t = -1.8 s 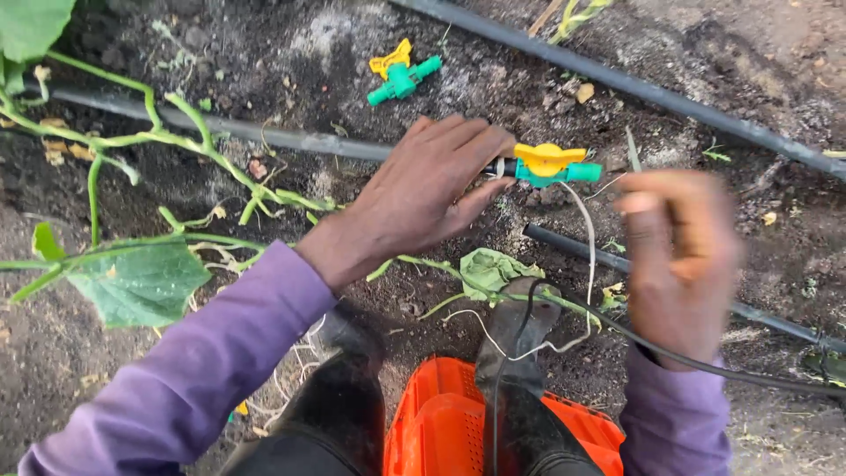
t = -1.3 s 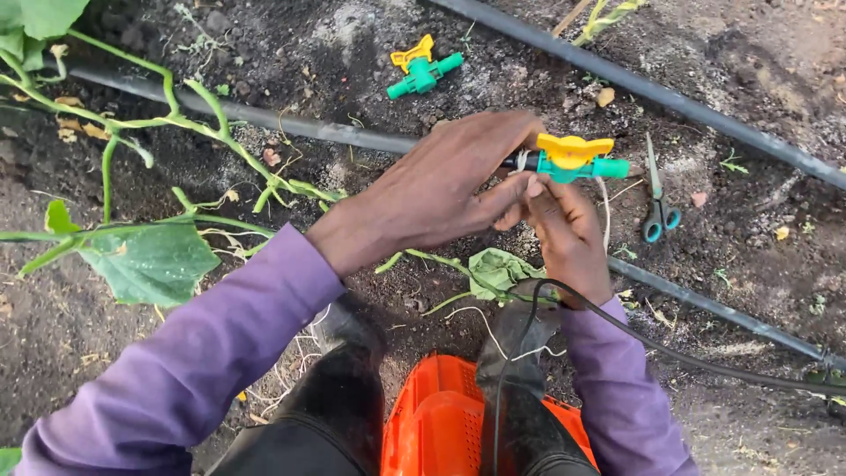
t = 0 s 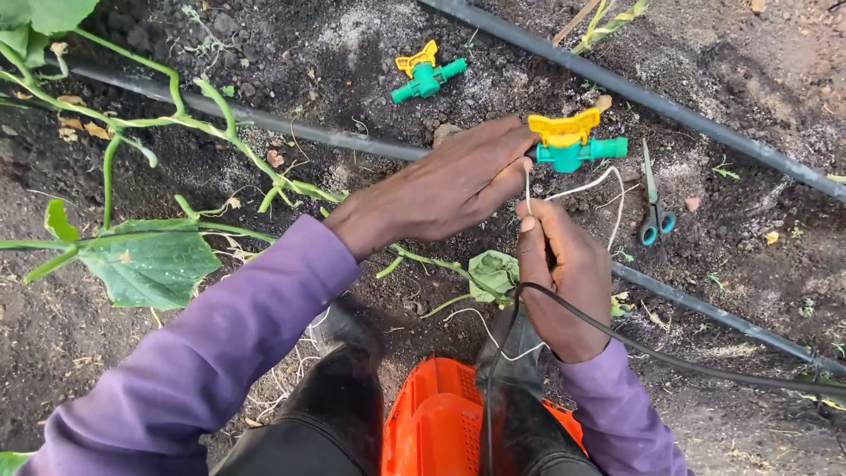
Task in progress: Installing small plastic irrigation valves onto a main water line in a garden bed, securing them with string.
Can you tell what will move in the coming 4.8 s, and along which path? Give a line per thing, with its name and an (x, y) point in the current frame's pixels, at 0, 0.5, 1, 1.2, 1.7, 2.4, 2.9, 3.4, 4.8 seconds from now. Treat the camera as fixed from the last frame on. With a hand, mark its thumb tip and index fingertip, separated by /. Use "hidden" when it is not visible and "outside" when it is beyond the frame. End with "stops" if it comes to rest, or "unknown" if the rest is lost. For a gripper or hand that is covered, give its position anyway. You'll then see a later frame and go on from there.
green valve with yellow handle: (570, 145) (559, 148) (561, 130) (563, 141) (564, 147) (564, 150) (562, 163) (561, 159) (544, 128)
white string: (582, 188) (557, 195) (552, 201) (535, 204) (530, 218) (522, 212) (536, 147) (541, 134) (521, 121)
black irrigation pipe: (262, 120) (260, 117) (261, 105) (261, 100) (255, 98) (257, 112) (261, 106) (266, 98) (276, 94)
left hand: (528, 172)/(542, 155) (519, 160)/(534, 143) (520, 144)/(541, 132) (527, 144)/(541, 134) (519, 153)/(533, 132) (514, 166)/(534, 137) (519, 175)/(510, 178) (540, 176)/(520, 161) (527, 159)/(505, 146)
right hand: (531, 220)/(515, 208) (572, 207)/(561, 214) (609, 182)/(573, 246) (580, 185)/(550, 246) (579, 208)/(551, 269) (602, 211)/(569, 277) outside/(575, 14) (518, 22)/(533, 29) outside/(498, 6)

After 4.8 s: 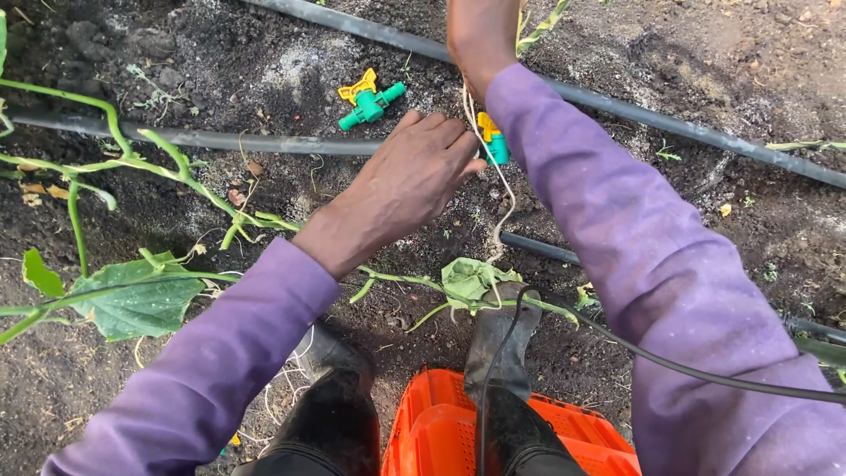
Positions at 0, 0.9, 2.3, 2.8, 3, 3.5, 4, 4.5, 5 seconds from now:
green valve with yellow handle: (493, 140) (524, 200) (519, 197) (524, 200) (528, 205) (509, 207) (504, 204) (491, 201) (502, 200)
white string: (478, 132) (473, 153) (472, 166) (468, 140) (475, 130) (514, 110) (532, 82) (506, 100) (599, 133)
black irrigation pipe: (231, 141) (237, 160) (236, 166) (242, 169) (241, 168) (232, 169) (226, 164) stops
left hand: (481, 172)/(460, 161) (438, 212)/(467, 189) (466, 215)/(478, 206) (469, 226)/(486, 209) (474, 226)/(488, 213) (460, 219)/(464, 217) (457, 216)/(456, 215) (457, 213)/(452, 214) (449, 211)/(455, 212)
right hand: (429, 9)/(439, 29) (430, 2)/(457, 46) (441, 39)/(452, 82) (430, 4)/(442, 59) (437, 2)/(475, 54) (595, 4)/(551, 59) (564, 98)/(551, 112) (557, 84)/(553, 83) (657, 147)/(665, 143)

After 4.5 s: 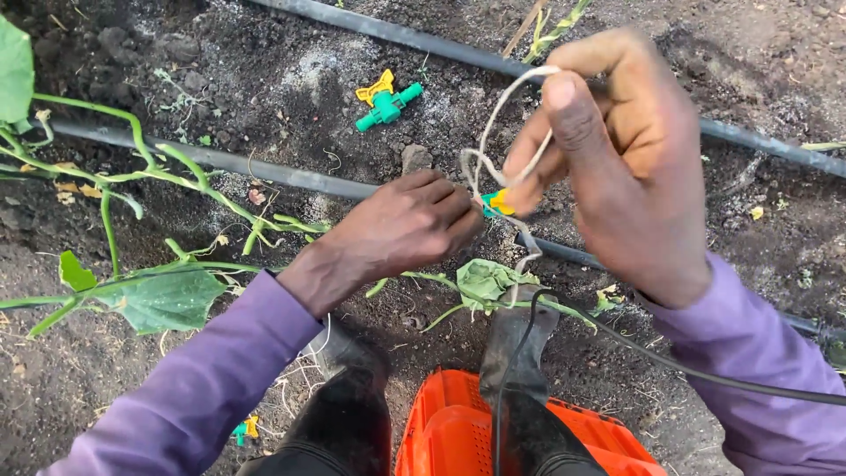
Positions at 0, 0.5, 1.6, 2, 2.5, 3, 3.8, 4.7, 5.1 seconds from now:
green valve with yellow handle: (497, 204) (508, 202) (534, 205) (519, 138) (504, 99) (494, 80) (535, 118) (531, 110) (532, 105)
white string: (502, 103) (607, 136) (585, 90) (616, 101) (604, 121) (610, 125) (590, 135) (601, 142) (529, 134)
black irrigation pipe: (235, 164) (235, 161) (237, 157) (228, 157) (225, 157) (227, 158) (215, 130) (229, 130) (231, 126)
left hand: (463, 214)/(457, 215) (454, 212)/(459, 214) (483, 229)/(491, 206) (481, 170)/(481, 137) (488, 148)/(491, 153) (484, 103)/(496, 127) (517, 134)/(500, 149) (504, 130)/(516, 112) (514, 130)/(515, 91)
right hand: (552, 88)/(551, 86) (667, 151)/(677, 147) (516, 116)/(495, 114) (531, 166)/(523, 188) (593, 189)/(551, 215) (590, 182)/(566, 240) (560, 166)/(565, 223) (546, 159)/(521, 159) (506, 178)/(490, 179)

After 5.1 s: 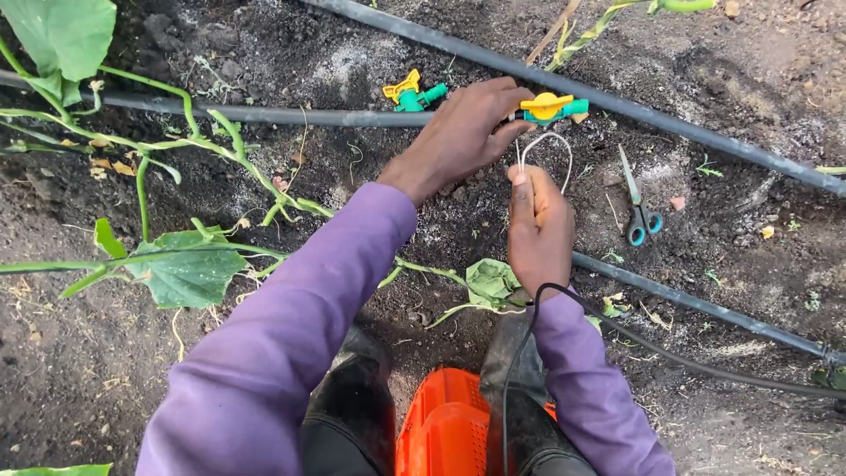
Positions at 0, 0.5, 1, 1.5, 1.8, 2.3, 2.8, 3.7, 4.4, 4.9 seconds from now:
green valve with yellow handle: (549, 108) (548, 112) (540, 127) (538, 126) (540, 145) (543, 142) (541, 141) (542, 147) (534, 159) (544, 177)
white string: (545, 136) (529, 146) (533, 159) (520, 179) (521, 185) (517, 166) (546, 181) (582, 181) (536, 204) (571, 217)
black irrigation pipe: (262, 115) (248, 118) (258, 131) (262, 138) (268, 134) (272, 129) (275, 125) (283, 131) stops
left hand: (530, 132)/(533, 95) (537, 136)/(534, 100) (524, 145)/(519, 149) (497, 147)/(515, 133) (498, 157)/(501, 151) (507, 148)/(498, 158) (506, 147)/(502, 146) (501, 159)/(512, 138) (491, 164)/(502, 161) (496, 187)/(510, 164)
right hand: (520, 177)/(504, 178) (511, 196)/(497, 195) (520, 218)/(503, 211) (520, 222)/(508, 211) (534, 201)/(524, 194) (532, 182)/(531, 180) (575, 223)/(562, 227) (505, 192)/(487, 188) (558, 136)/(548, 163) (507, 127)/(512, 136)

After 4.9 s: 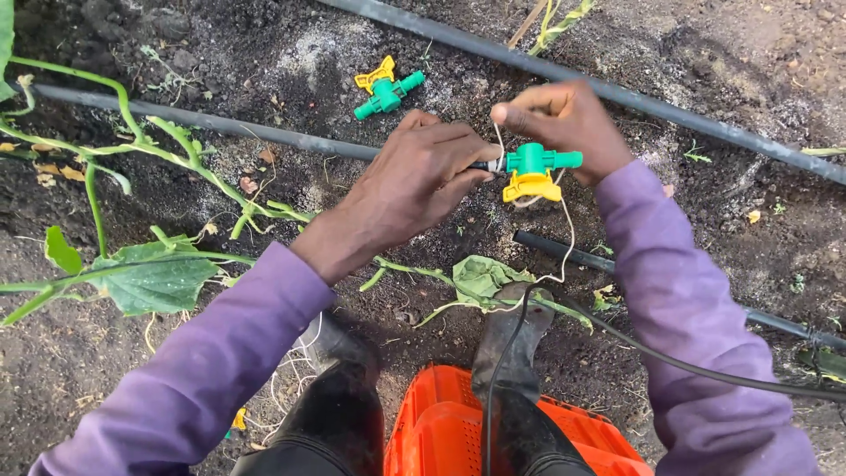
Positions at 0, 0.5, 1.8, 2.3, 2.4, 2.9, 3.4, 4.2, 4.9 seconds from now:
green valve with yellow handle: (535, 171) (538, 145) (521, 142) (535, 147) (534, 152) (535, 156) (534, 148) (525, 152) (533, 155)
white string: (563, 212) (505, 197) (509, 229) (484, 253) (482, 255) (482, 267) (531, 258) (491, 201) (513, 180)
black irrigation pipe: (245, 128) (242, 122) (230, 125) (215, 116) (213, 117) (208, 108) (222, 111) (225, 114) (226, 122)
left hand: (484, 182)/(498, 157) (487, 161)/(508, 127) (489, 161)/(484, 152) (491, 148)/(483, 154) (485, 151)/(483, 154) (484, 156)/(488, 153) (501, 173)/(494, 153) (478, 158)/(485, 159) (474, 164)/(486, 157)
right hand: (493, 116)/(499, 126) (506, 209)/(524, 257) (548, 149)/(514, 182) (513, 165)/(492, 201) (507, 167)/(486, 211) (510, 180)/(494, 221) (597, 167)/(564, 201) (579, 53)/(558, 110) (452, 12)/(461, 42)

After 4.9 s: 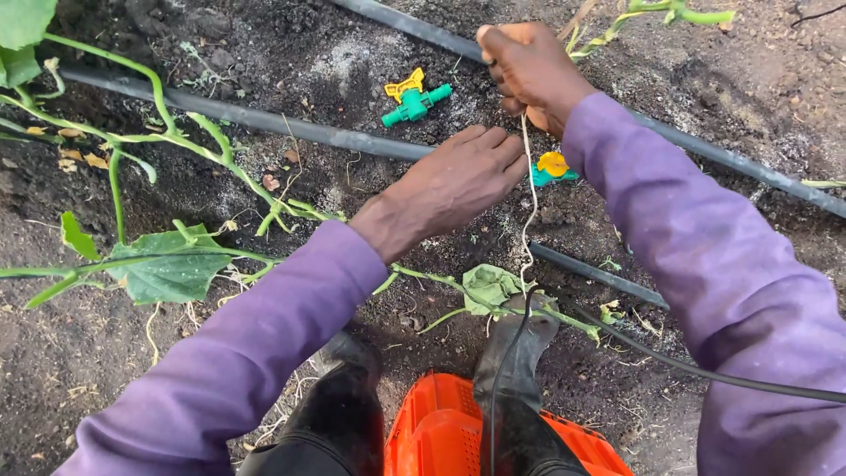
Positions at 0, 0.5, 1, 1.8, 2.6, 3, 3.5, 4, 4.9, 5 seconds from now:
green valve with yellow handle: (553, 168) (561, 200) (556, 208) (537, 211) (590, 132) (559, 60) (503, 54) (547, 75) (557, 124) (561, 125)
white string: (531, 192) (528, 204) (530, 231) (604, 158) (528, 225) (544, 202) (541, 171) (554, 160) (536, 179) (535, 178)
black irrigation pipe: (262, 120) (274, 129) (281, 131) (280, 125) (290, 113) (283, 123) (280, 134) (289, 130) (286, 130) (293, 131)
left hand: (495, 174)/(507, 168) (485, 194)/(517, 184) (509, 206)/(519, 198) (499, 216)/(507, 198) (543, 150)/(548, 131) (538, 106)/(524, 105) (490, 88)/(523, 94) (543, 103)/(539, 127) (546, 155)/(561, 102) (547, 154)/(563, 133)
right hand: (483, 31)/(489, 58) (472, 96)/(489, 121) (451, 124)/(457, 154) (617, 124)/(588, 117) (525, 279)/(549, 315) (555, 274)/(568, 311) (592, 265)/(551, 285) (591, 161)/(559, 169) (535, 189)/(547, 229) (534, 190)/(544, 230)

